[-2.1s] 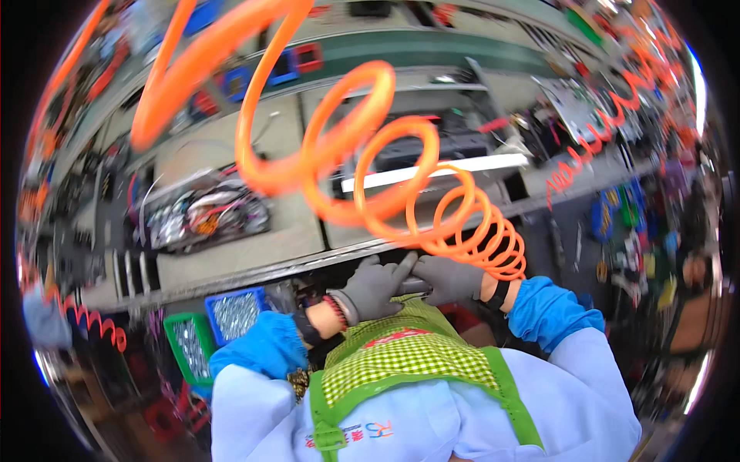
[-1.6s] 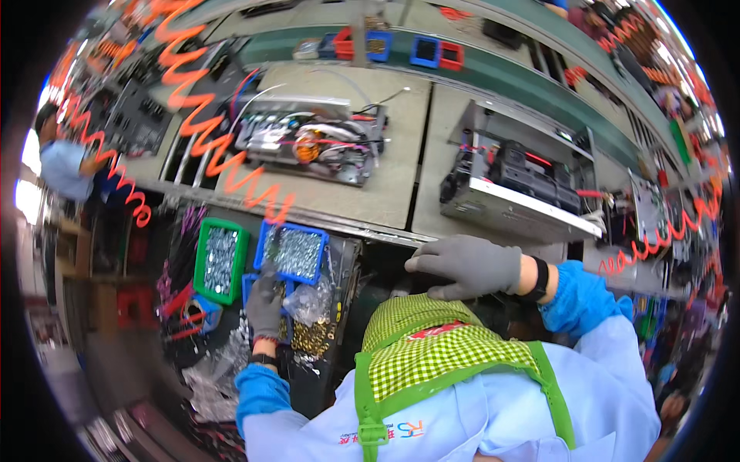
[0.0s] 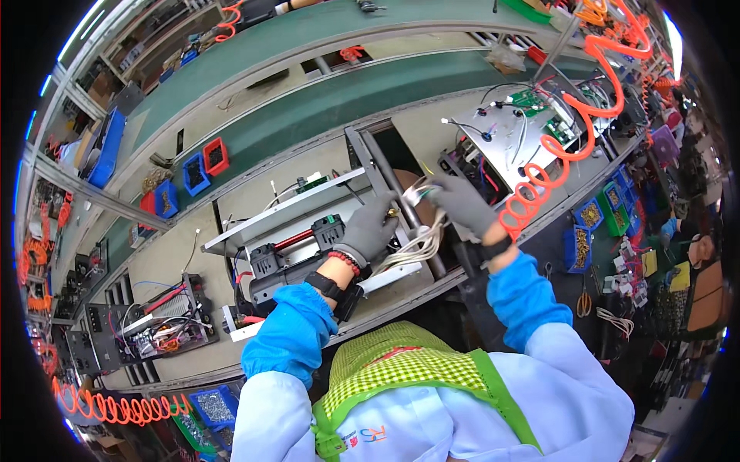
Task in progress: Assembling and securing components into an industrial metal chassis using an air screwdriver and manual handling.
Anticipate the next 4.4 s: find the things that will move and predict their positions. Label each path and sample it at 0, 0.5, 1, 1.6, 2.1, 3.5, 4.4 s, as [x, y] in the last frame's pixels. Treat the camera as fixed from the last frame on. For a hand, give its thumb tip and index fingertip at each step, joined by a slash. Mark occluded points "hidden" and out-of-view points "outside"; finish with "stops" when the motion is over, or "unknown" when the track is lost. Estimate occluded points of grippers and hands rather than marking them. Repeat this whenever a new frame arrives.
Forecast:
metal panel with green circuit boards: [295, 211] [295, 211] [295, 211] [294, 217] [324, 204] [305, 221] [303, 220]
bundle of coloured wires: [416, 194] [445, 191] [391, 198] [338, 203] hidden [328, 194] [331, 204]
left hand: [395, 220]/[393, 197] [453, 239]/[447, 212] [359, 220]/[360, 186] [336, 201]/[341, 204] [338, 167]/[341, 165] [334, 185]/[333, 186] [336, 192]/[333, 202]
right hand: [423, 198]/[417, 186] [490, 144]/[452, 164] [407, 182]/[398, 161] [340, 213]/[345, 218] [354, 196]/[356, 203] [322, 204]/[338, 171] [338, 215]/[347, 200]

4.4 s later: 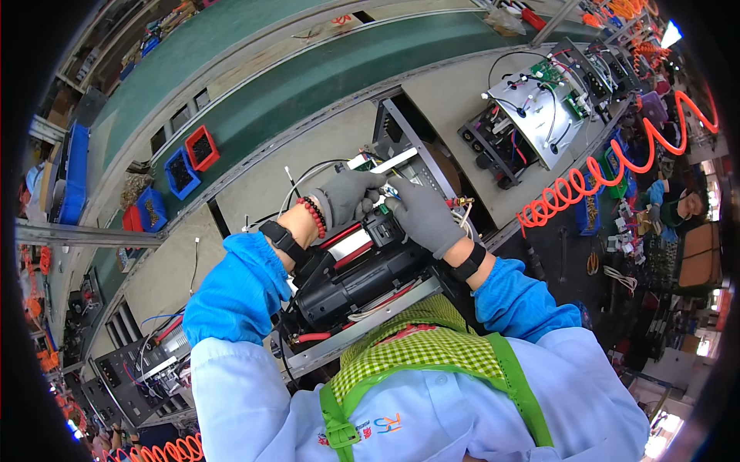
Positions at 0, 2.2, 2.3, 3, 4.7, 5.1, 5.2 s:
metal panel with green circuit boards: [335, 210] [313, 201] [311, 206] [298, 230] [279, 241] stops
metal chassis with black pump assembly: [361, 280] [350, 270] [347, 268] [325, 280] stops
bundle of coloured wires: [384, 194] [388, 139] stops
left hand: [381, 177]/[380, 189] [277, 270]/[279, 242] [273, 276]/[278, 246] [314, 300]/[302, 276] outside [287, 428]/[280, 421] [308, 397]/[304, 384]
right hand: [388, 204]/[393, 184] [408, 138]/[412, 122] [404, 144]/[409, 125] [432, 222]/[423, 206] [411, 329]/[410, 317] [465, 301]/[468, 283] [487, 294]/[496, 272]

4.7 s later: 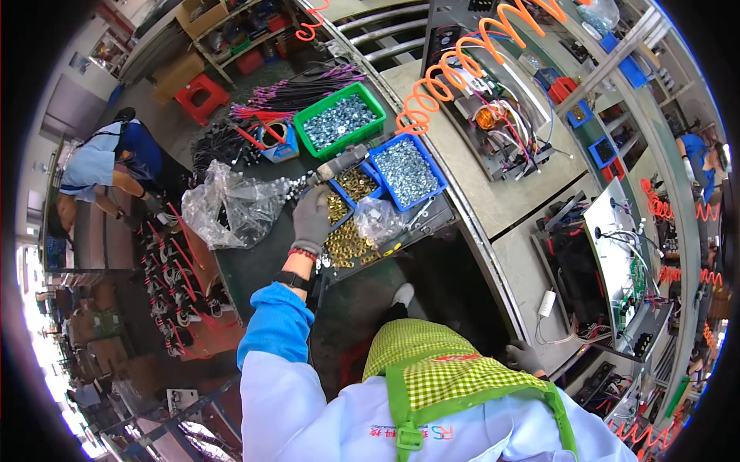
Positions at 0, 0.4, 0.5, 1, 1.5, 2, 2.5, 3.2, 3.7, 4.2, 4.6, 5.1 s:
grey air screwdriver with red bit collar: hidden hidden [521, 439] [511, 434] [631, 441] [652, 376] [664, 381] [652, 375] [641, 375] [664, 305] [672, 293] [677, 389]
left hand: [328, 197]/[327, 188] [536, 244]/[540, 237] [571, 276]/[569, 272] [597, 354]/[594, 353] [620, 353]/[616, 358] [632, 279]/[630, 294] [649, 286]/[649, 301] [631, 271]/[630, 286] [563, 309]/[569, 303] outside outside [566, 257]/[559, 213]
right hand: [507, 349]/[507, 346] [502, 391]/[510, 390] [504, 408]/[515, 410] [494, 441]/[505, 441] [620, 430]/[643, 422] [641, 398]/[668, 373] [655, 388]/[677, 355] [643, 400]/[669, 356] [634, 395]/[662, 342] [665, 306]/[669, 276] [667, 283]/[671, 256] [680, 376]/[696, 361]

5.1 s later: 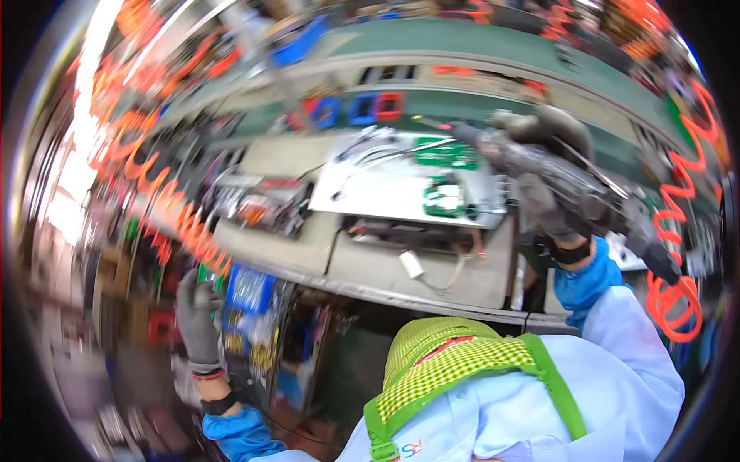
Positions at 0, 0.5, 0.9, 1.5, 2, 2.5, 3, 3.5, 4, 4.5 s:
grey air screwdriver with red bit collar: [557, 181] [616, 201] [587, 173] [576, 169] [570, 164] [544, 133] [518, 132] [515, 132] [550, 124] [548, 127]
left hand: [202, 293]/[197, 276] [462, 177]/[467, 176] [458, 180]/[457, 182] [499, 176]/[503, 180] [498, 175]/[502, 175] [493, 185]/[500, 165] [489, 192]/[486, 190] [492, 192]/[494, 190] [492, 184]/[496, 181] [490, 184]/[494, 181]
right hand: [527, 168]/[522, 116] [589, 200]/[616, 154] [561, 169]/[584, 133] [549, 167]/[571, 130] [540, 159]/[558, 127] [505, 138]/[519, 114] [495, 145]/[507, 120] [491, 151]/[498, 129] [514, 133]/[523, 112] [516, 137]/[523, 112]

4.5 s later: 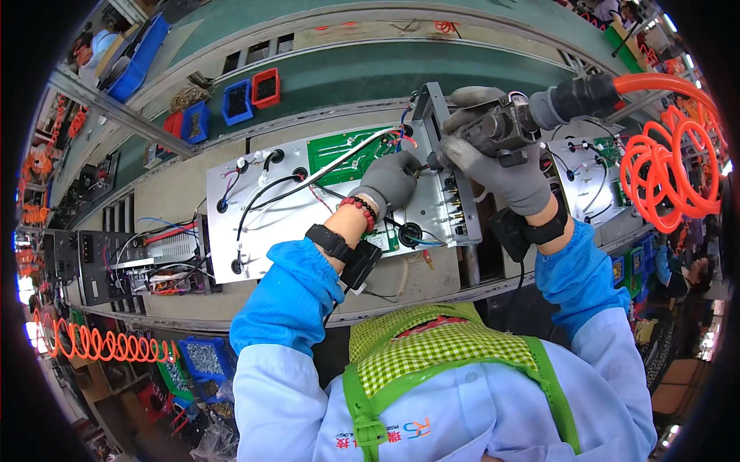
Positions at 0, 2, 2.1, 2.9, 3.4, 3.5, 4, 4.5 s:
grey air screwdriver with red bit collar: [509, 125] [466, 116] [466, 118] [644, 279] hidden hidden hidden hidden
left hand: [411, 178]/[414, 168] [412, 181]/[411, 169] [412, 181]/[411, 169] [322, 224]/[314, 185] [245, 231]/[233, 231] [252, 231]/[238, 230] [278, 333]/[265, 311] [345, 458]/[349, 458]
right hand: [456, 147]/[462, 99] [427, 151]/[439, 134] [427, 152]/[439, 136] [592, 330]/[605, 303] [513, 331]/[519, 326] [505, 315]/[511, 315] [374, 311]/[383, 298] [260, 374]/[253, 368]

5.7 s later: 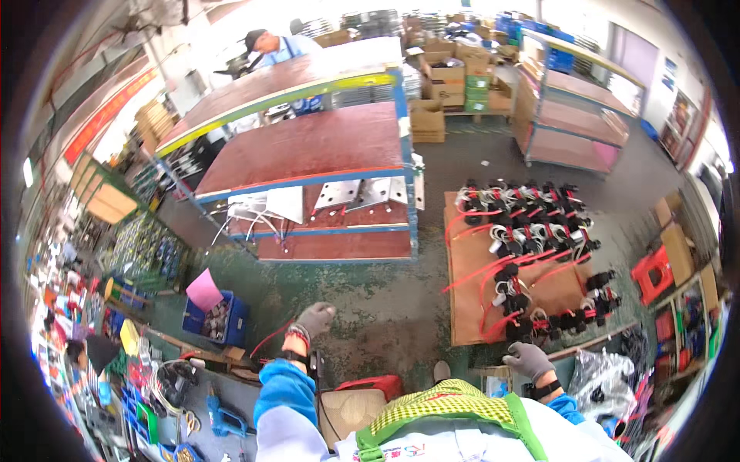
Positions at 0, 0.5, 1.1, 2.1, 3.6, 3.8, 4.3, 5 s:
metal tray with white tubes: [268, 206] [268, 206] [268, 206] [235, 207] [354, 213] [424, 232] [550, 284] [574, 273]
left hand: [334, 309]/[334, 310] [227, 227]/[221, 225] [253, 224]/[251, 226] [233, 217]/[233, 219] [315, 241]/[332, 233] [369, 231]/[374, 227] [530, 249]/[528, 253] [566, 261]/[565, 259]
right hand: [504, 360]/[510, 351] [471, 324]/[479, 318] [367, 278]/[379, 277] [370, 276]/[379, 277] [355, 251]/[353, 250] [406, 246]/[404, 243] [559, 253]/[567, 241] [516, 371]/[534, 393]

